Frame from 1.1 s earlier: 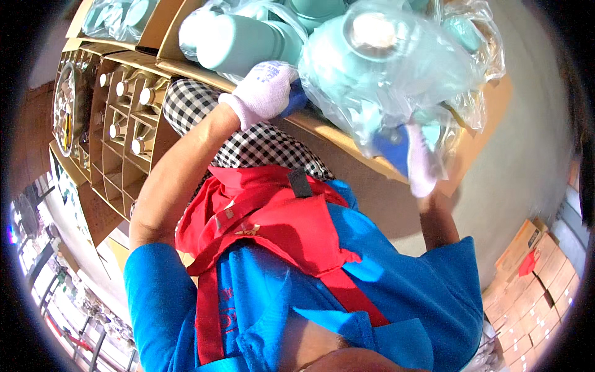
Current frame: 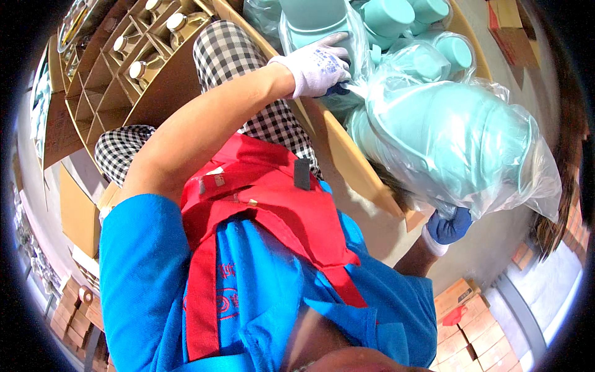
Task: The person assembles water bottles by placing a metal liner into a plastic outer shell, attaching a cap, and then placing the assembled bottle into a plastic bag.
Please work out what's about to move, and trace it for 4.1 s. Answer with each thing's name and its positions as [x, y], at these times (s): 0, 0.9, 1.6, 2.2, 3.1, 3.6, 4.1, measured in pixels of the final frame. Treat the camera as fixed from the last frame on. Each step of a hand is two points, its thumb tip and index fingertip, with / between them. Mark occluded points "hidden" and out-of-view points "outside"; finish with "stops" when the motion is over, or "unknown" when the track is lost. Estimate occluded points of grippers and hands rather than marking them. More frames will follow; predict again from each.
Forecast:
mint green bottle in clear plastic bag: [446, 144] [457, 134] [454, 151] [462, 150] [384, 97] [373, 129] [335, 224]
mint green bottle shell: [318, 22] [318, 22] [342, 45] [367, 28] [363, 41] outside [155, 217]
clear plastic bag: [353, 42] [353, 42] [343, 88] [340, 39] [354, 57] [163, 96] [181, 168]
left hand: [325, 81]/[341, 79] [372, 87]/[409, 58] [379, 55]/[389, 50] [391, 92]/[414, 71] [353, 7]/[362, 14] unknown
right hand: [452, 201]/[456, 191] [461, 190]/[470, 177] [444, 205]/[465, 198] [464, 210]/[478, 196] [382, 146]/[386, 140] [385, 130]/[369, 112] [260, 200]/[226, 125]

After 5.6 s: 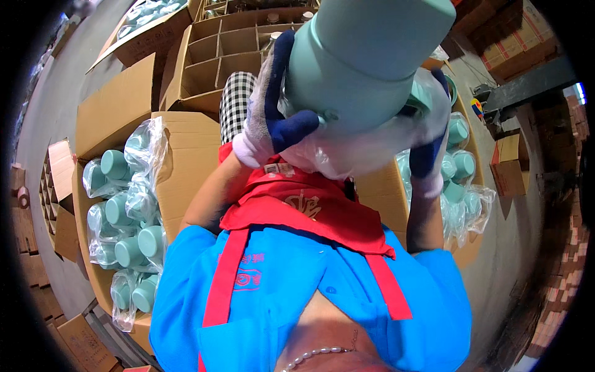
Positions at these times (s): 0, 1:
mint green bottle shell: [363, 65] [335, 72]
clear plastic bag: [363, 149] [361, 131]
left hand: [316, 114]/[280, 42] [291, 120]/[277, 102]
right hand: [407, 111]/[428, 79] [394, 102]/[404, 84]

